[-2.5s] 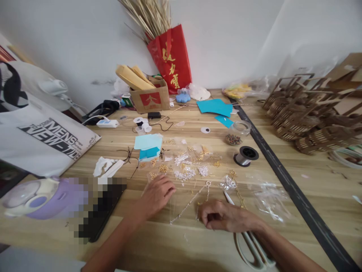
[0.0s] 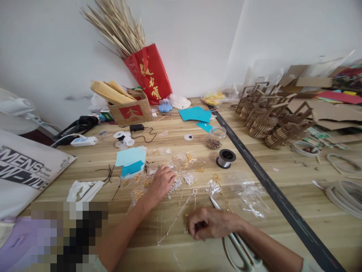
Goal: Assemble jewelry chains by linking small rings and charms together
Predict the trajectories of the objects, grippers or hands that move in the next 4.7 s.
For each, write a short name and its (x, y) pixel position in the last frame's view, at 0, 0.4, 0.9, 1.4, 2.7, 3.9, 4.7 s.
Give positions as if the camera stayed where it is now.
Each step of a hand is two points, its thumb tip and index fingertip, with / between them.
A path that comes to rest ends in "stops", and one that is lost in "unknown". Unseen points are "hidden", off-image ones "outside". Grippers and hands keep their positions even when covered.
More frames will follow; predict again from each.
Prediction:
left hand: (175, 176)/(177, 180) (172, 177)/(174, 180) (175, 184)/(174, 188) (173, 182)/(174, 186) stops

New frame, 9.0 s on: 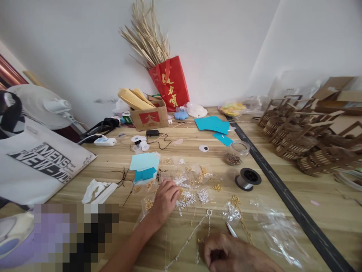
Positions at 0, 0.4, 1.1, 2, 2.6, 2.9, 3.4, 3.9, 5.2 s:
tiny jewelry charm: hidden hidden hidden (187, 192) (186, 204) (187, 206) (190, 215) (195, 225) (196, 228)
left hand: (178, 190)/(183, 190) (185, 190)/(186, 194) (188, 191)/(188, 197) (186, 193)/(186, 196) (186, 202)/(182, 204) (187, 206)/(182, 206) (192, 214)/(189, 217) (196, 225)/(191, 226) (196, 227)/(195, 229)

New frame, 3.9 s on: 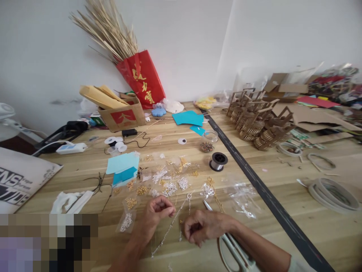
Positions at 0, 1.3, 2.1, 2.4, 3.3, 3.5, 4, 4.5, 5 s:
beaded chain with ring clasp: (180, 217) (180, 217) (182, 210) stops
tiny jewelry charm: (175, 209) (176, 211) (179, 222) (180, 228) (183, 233) stops
left hand: (175, 209)/(171, 211) (176, 210)/(175, 212) (180, 224)/(178, 223) (181, 230)/(180, 230) (184, 236)/(184, 236) (184, 237)/(184, 237) stops
right hand: (192, 247)/(191, 245) (191, 245)/(192, 245) (190, 244)/(191, 242) (189, 241)/(192, 240) (188, 236)/(190, 235) stops

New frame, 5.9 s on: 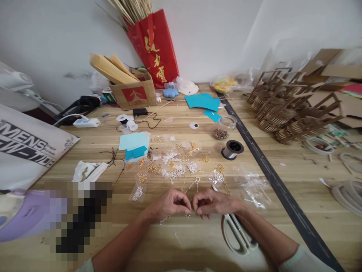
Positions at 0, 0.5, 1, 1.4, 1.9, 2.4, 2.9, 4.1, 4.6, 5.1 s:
left hand: (192, 215)/(191, 214) (193, 215)/(193, 214) (196, 215)/(193, 214) (197, 216)/(193, 214) (195, 215)/(193, 213) (196, 212)/(193, 210) (194, 210)/(194, 210) (192, 215)/(189, 217) (191, 210)/(188, 211) (189, 206)/(188, 209)
right hand: (196, 215)/(197, 215) (196, 216)/(198, 216) (196, 215)/(197, 215) (196, 215)/(198, 215) (196, 214)/(197, 213) (195, 213)/(197, 212) (196, 213)/(197, 212) (196, 212)/(194, 211) (197, 210)/(193, 208) (191, 209)/(192, 208)

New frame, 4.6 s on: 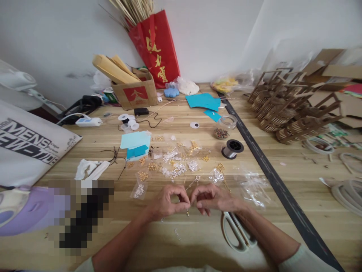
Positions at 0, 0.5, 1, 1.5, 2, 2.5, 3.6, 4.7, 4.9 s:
left hand: (191, 207)/(188, 208) (189, 203)/(188, 206) (189, 204)/(188, 206) (188, 201)/(187, 204) (187, 201)/(186, 203) (178, 223)/(174, 228) (174, 221)/(177, 224) (183, 206)/(181, 208) (184, 208)/(180, 209)
right hand: (197, 207)/(193, 205) (191, 206)/(192, 205) (189, 205)/(191, 206) (191, 203)/(190, 204) (191, 202)/(189, 205) (192, 213)/(195, 213) (193, 246)/(196, 244) (182, 208)/(187, 210) (182, 208)/(187, 210)

